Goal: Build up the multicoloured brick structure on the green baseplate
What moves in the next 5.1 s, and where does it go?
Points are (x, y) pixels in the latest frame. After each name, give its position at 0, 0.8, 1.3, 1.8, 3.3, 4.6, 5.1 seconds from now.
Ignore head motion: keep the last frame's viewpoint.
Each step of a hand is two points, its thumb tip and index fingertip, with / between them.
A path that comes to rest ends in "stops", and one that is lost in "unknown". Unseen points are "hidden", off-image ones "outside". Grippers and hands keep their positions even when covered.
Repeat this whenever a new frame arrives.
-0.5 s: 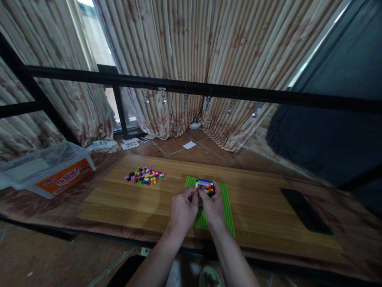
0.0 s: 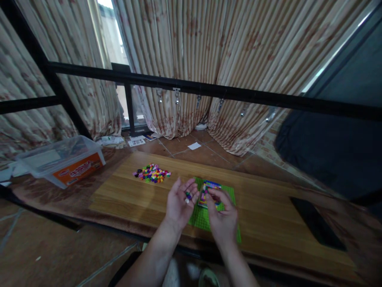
small purple brick: (188, 195) (195, 196) (202, 193) stops
left hand: (181, 179)/(192, 181) (184, 179)/(198, 182) (203, 194)/(199, 199) (204, 192)/(199, 197) (202, 190)/(204, 193) (202, 194)/(207, 190) (203, 196)/(207, 190)
right hand: (209, 196)/(207, 192) (198, 199)/(195, 197) (205, 197)/(201, 192) (206, 197)/(201, 192) (222, 192)/(220, 190) (209, 196)/(201, 189) (209, 197)/(202, 190)

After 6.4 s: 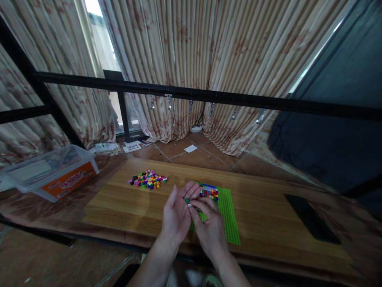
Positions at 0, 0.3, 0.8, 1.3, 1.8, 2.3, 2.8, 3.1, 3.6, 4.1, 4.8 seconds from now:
small white brick: (189, 205) (206, 199) (222, 202) (217, 201) (217, 201) (217, 201) (217, 200) (217, 200) (216, 201) hidden hidden
left hand: (177, 185)/(193, 183) (183, 188)/(195, 188) (211, 206)/(213, 206) (215, 215)/(216, 201) (215, 216)/(216, 201) (216, 216)/(216, 201) (216, 215)/(216, 201) (216, 215)/(216, 201) (217, 214)/(217, 202) (188, 193)/(189, 193) (145, 192)/(145, 192)
right hand: (192, 209)/(188, 204) (207, 202)/(205, 202) (224, 203)/(221, 199) (221, 202)/(223, 189) (221, 200)/(224, 190) (218, 199)/(223, 193) (219, 199)/(222, 194) (218, 198)/(220, 195) (217, 199)/(220, 197) (228, 197)/(225, 194) (160, 181)/(154, 180)

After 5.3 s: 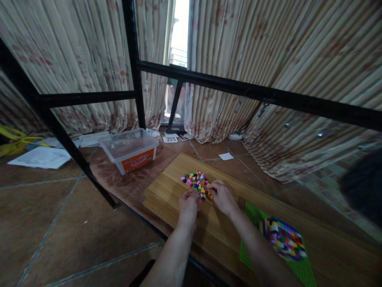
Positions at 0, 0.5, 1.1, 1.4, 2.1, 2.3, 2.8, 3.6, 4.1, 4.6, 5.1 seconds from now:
small yellow brick: hidden hidden (208, 190) (236, 207) (330, 259) (322, 257) (303, 249) stops
left hand: (201, 191)/(197, 191) (199, 192)/(196, 190) (202, 193)/(199, 190) (216, 195)/(213, 193) (269, 224)/(263, 220) (285, 233)/(284, 235) (292, 243)/(294, 248) (303, 251)/(303, 254) (304, 250)/(300, 256) (298, 250)/(298, 256) (297, 249)/(294, 250)
right hand: (211, 190)/(205, 190) (203, 192)/(202, 193) (208, 192)/(205, 189) (234, 212)/(233, 205) (328, 263)/(318, 255) (320, 261)/(310, 252) (301, 252)/(295, 244) (304, 254)/(299, 243) (310, 246)/(304, 246) (305, 243)/(301, 240) (320, 250)/(308, 251)

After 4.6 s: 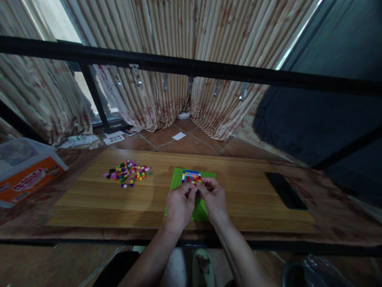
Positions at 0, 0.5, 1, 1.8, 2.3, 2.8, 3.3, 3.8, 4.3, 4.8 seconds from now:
small green brick: hidden hidden hidden (181, 193) (199, 189) (196, 189) (197, 190) hidden hidden hidden
left hand: (196, 189)/(199, 193) (196, 189)/(198, 190) (195, 189)/(196, 191) (163, 177)/(186, 173) (175, 184)/(174, 181) (183, 186)/(183, 183) (182, 187)/(183, 184) (182, 188)/(184, 184) (188, 205)/(190, 188) (133, 188)/(133, 179)
right hand: (197, 182)/(200, 181) (202, 182)/(203, 186) (198, 184)/(200, 187) (184, 195)/(178, 193) (198, 190)/(200, 189) (195, 190)/(199, 189) (196, 189)/(197, 192) (205, 184)/(205, 185) (206, 181)/(204, 184) (217, 178)/(215, 178)

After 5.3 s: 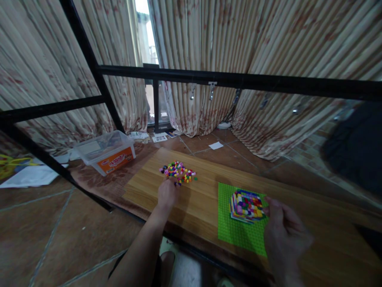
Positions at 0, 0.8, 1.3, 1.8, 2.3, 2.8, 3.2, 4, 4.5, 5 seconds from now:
small white brick: hidden (223, 195) (237, 201) (247, 200) (258, 203) (254, 203) (250, 202) hidden hidden (256, 208)
small dark purple brick: hidden (220, 199) (242, 202) (278, 207) hidden hidden hidden hidden hidden hidden
left hand: (177, 185)/(178, 184) (221, 196)/(221, 196) (238, 203)/(237, 203) (246, 207)/(248, 203) (253, 211)/(259, 212) (255, 208)/(258, 211) (247, 204)/(254, 201) (253, 210)/(257, 207) stops
right hand: (274, 203)/(267, 203) (226, 207)/(224, 198) (248, 208)/(243, 202) (281, 207)/(281, 204) (270, 205)/(269, 203) stops

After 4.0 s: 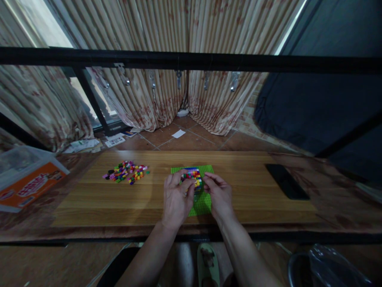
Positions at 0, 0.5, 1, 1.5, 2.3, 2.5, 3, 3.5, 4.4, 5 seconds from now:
left hand: (193, 184)/(196, 181) (194, 185)/(198, 182) (192, 183)/(194, 182) (189, 182)/(194, 180) (193, 183)/(197, 174) (194, 184)/(197, 173) (195, 183)/(198, 182) (195, 187)/(198, 182) (194, 185)/(197, 181) (192, 185)/(195, 175)
right hand: (204, 176)/(205, 174) (203, 176)/(204, 174) (204, 176)/(205, 174) (204, 176)/(205, 174) (203, 176)/(204, 174) (203, 176)/(204, 175) (203, 176)/(204, 174) (204, 177)/(204, 174) (206, 175)/(208, 172) (196, 180)/(197, 176)

